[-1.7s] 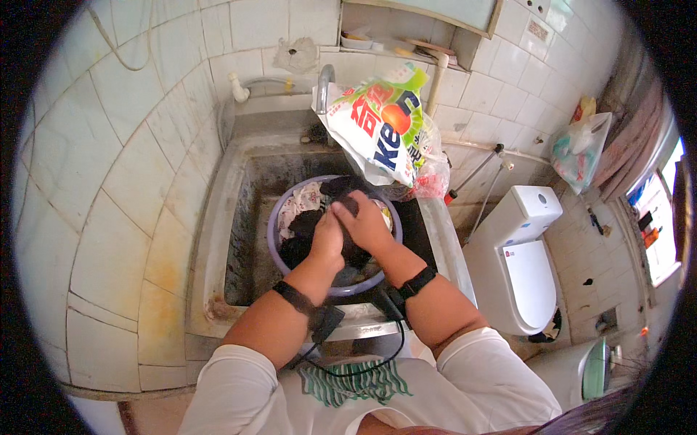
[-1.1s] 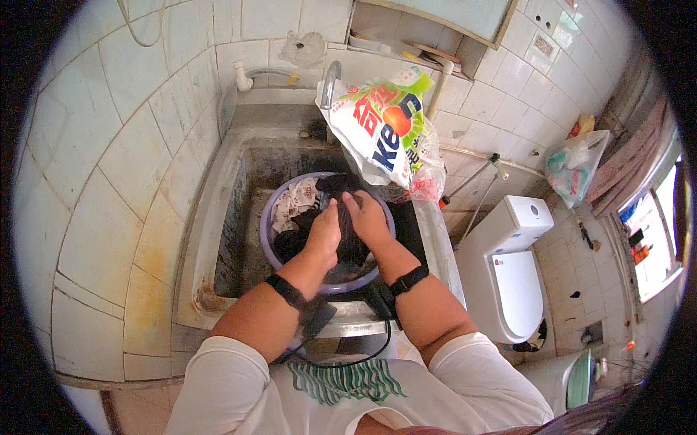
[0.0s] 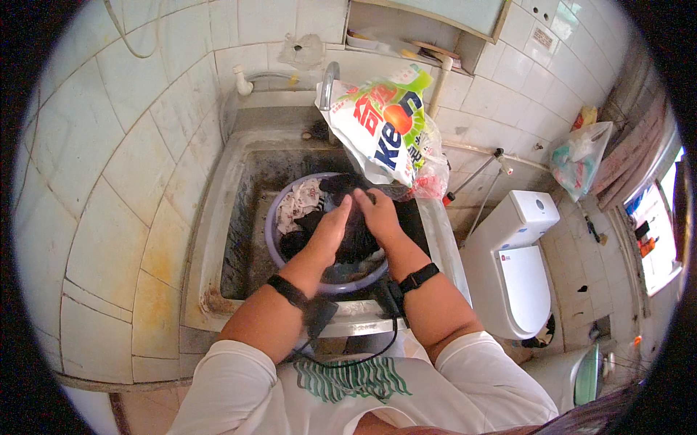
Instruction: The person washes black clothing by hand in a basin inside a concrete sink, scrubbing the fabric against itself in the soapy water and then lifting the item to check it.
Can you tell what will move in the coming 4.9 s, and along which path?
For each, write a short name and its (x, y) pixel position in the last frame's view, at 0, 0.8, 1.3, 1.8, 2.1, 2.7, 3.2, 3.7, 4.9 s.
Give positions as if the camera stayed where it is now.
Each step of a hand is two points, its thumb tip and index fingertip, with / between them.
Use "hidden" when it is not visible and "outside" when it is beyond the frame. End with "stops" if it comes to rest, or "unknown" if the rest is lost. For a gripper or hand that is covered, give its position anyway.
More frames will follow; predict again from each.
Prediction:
black garment: (355, 228) (330, 204) (353, 228) (342, 231) (353, 236) (344, 241) (348, 219) (334, 217) (348, 224)
left hand: (344, 198)/(356, 209) (285, 191)/(276, 181) (352, 204)/(347, 206) (329, 191)/(339, 197) (343, 197)/(354, 204) (335, 199)/(342, 208) (367, 217)/(364, 221) (320, 183)/(336, 186) (332, 195)/(342, 197)
right hand: (356, 194)/(366, 196) (359, 204)/(361, 188) (361, 191)/(355, 191) (339, 203)/(346, 196) (350, 197)/(357, 199) (340, 200)/(349, 205) (358, 189)/(368, 200) (345, 201)/(351, 199) (345, 195)/(354, 204)

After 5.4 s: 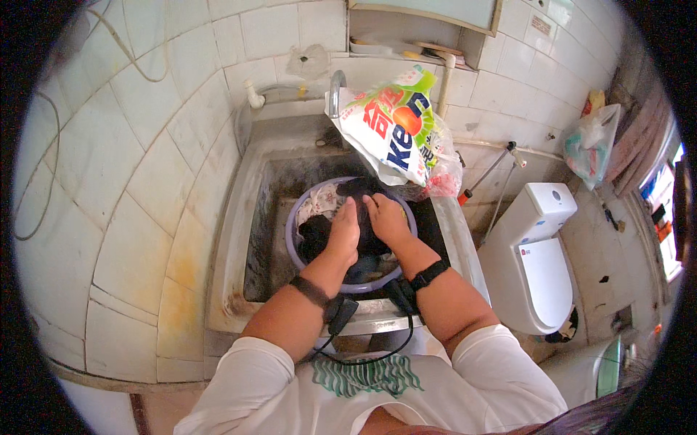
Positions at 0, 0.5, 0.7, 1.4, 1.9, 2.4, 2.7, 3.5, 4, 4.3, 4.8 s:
black garment: (365, 226) (362, 226) (357, 208) (367, 227) (361, 214) (350, 223) (359, 197) (331, 143) (320, 137) (324, 125) (339, 130)
left hand: (348, 199)/(354, 201) (346, 201)/(359, 203) (339, 201)/(356, 204) (354, 197)/(365, 199) (322, 186)/(332, 192) (330, 181)/(339, 180) (337, 190)/(329, 170) (314, 105)/(311, 97) (273, 101)/(270, 94) (252, 98)/(249, 95) (247, 105)/(246, 103)
right hand: (367, 197)/(374, 205) (363, 197)/(371, 206) (340, 217)/(351, 222) (367, 196)/(374, 205) (402, 176)/(388, 182) (375, 224)/(370, 214) (401, 174)/(403, 172) (389, 172)/(397, 154) (423, 155)/(424, 145) (432, 137)/(434, 135) (440, 129)/(442, 128)

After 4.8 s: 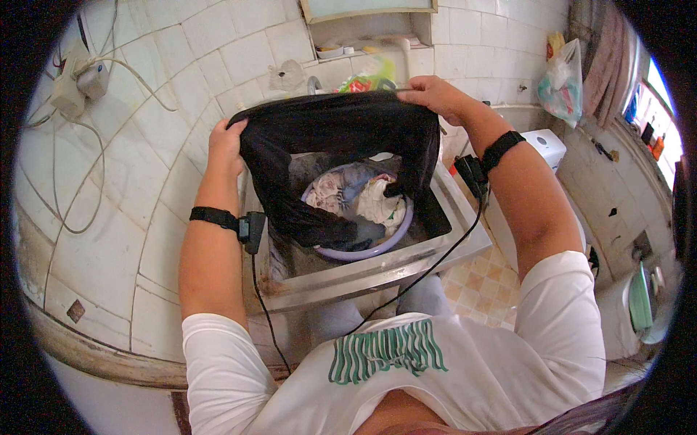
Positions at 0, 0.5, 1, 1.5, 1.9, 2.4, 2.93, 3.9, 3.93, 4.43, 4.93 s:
black garment: (321, 122) (322, 141) (330, 135) (329, 147) (321, 157) (309, 208) (310, 214) (386, 205) (388, 205) (391, 177) (348, 118)
left hand: (244, 119)/(243, 118) (224, 126)/(224, 127) (217, 129)/(217, 131) (206, 140)/(207, 140) (212, 145)/(211, 147) (235, 164)/(243, 155) (263, 175)/(272, 163) (346, 204)/(341, 183) (349, 206)/(344, 183) (325, 210)/(317, 195) (251, 102)/(254, 104)
right hand: (401, 100)/(404, 100) (426, 136)/(434, 129) (436, 117)/(444, 112) (447, 132)/(452, 125) (440, 130)/(433, 131) (433, 207)/(423, 202) (381, 203)/(375, 196) (426, 81)/(416, 87) (428, 79)/(419, 84) (496, 66)/(483, 69) (480, 88)/(473, 94)

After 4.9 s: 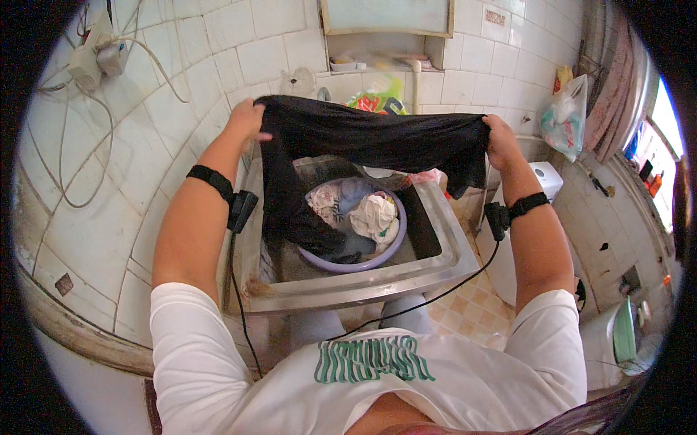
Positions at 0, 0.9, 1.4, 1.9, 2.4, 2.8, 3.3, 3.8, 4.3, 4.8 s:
black garment: (354, 133) (338, 196) (310, 194) (299, 167) (344, 193) (333, 188) (340, 227) (345, 238) (345, 239) (354, 197)
left hand: (262, 104)/(263, 107) (286, 150)/(282, 149) (266, 131)/(271, 127) (249, 144)/(249, 141) (324, 222)/(330, 188) (298, 187)/(301, 176) (325, 218)/(332, 207) (320, 256)/(335, 254) (335, 245)/(341, 245) (322, 177)/(321, 179)
right hand: (484, 117)/(477, 122) (404, 152)/(401, 151) (342, 207)/(336, 184) (362, 157)/(362, 153) (354, 165)/(359, 164) (387, 181)/(391, 166) (377, 204)/(362, 200) (373, 249)/(367, 250) (366, 246)/(366, 245) (381, 171)/(373, 172)

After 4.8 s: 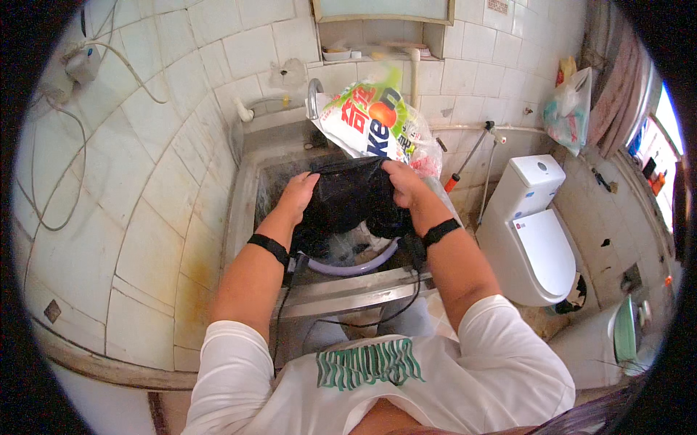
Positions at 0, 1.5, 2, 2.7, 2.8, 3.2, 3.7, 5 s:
black garment: (348, 196) (348, 222) (353, 225) (330, 215) (329, 213) (345, 221) (356, 223) (352, 225)
left hand: (315, 175)/(314, 177) (331, 198)/(347, 201) (334, 197)/(352, 200) (319, 197)/(341, 198) (321, 197)/(344, 197) (329, 195)/(349, 199) (341, 194)/(356, 203) (334, 190)/(350, 196)
right hand: (377, 167)/(369, 169) (347, 204)/(353, 195) (340, 196)/(353, 194) (324, 211)/(334, 202) (323, 214)/(333, 205) (337, 197)/(347, 194) (349, 188)/(359, 188) (342, 189)/(353, 190)

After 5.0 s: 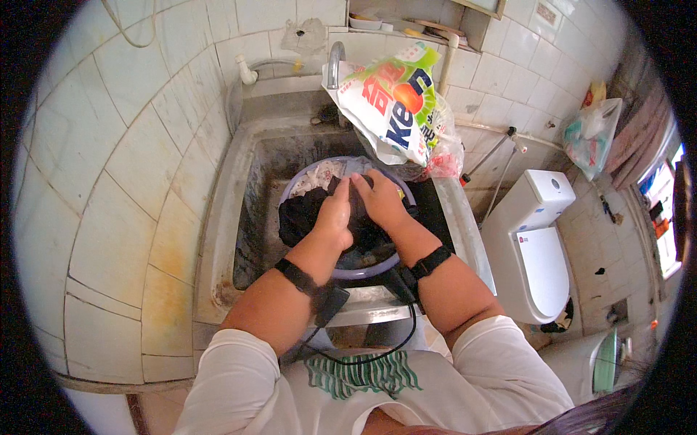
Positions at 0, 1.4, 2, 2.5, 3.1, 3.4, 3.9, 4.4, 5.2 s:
black garment: (358, 220) (364, 215) (364, 211) (365, 212) (366, 214) (368, 209) (339, 188) (347, 242) (354, 206)
left hand: (343, 176)/(359, 185) (341, 179)/(355, 187) (341, 184)/(361, 193) (346, 184)/(366, 193) (351, 184)/(366, 195) (354, 203)/(348, 182) (307, 183)/(302, 166) (344, 239)/(351, 226) (330, 182)/(347, 190)
right hand: (353, 176)/(364, 178) (357, 182)/(367, 177) (359, 178)/(369, 175) (358, 183)/(365, 180) (364, 177)/(372, 174) (377, 169)/(384, 169) (374, 190)/(373, 175) (372, 253)/(365, 240) (375, 180)/(367, 169)

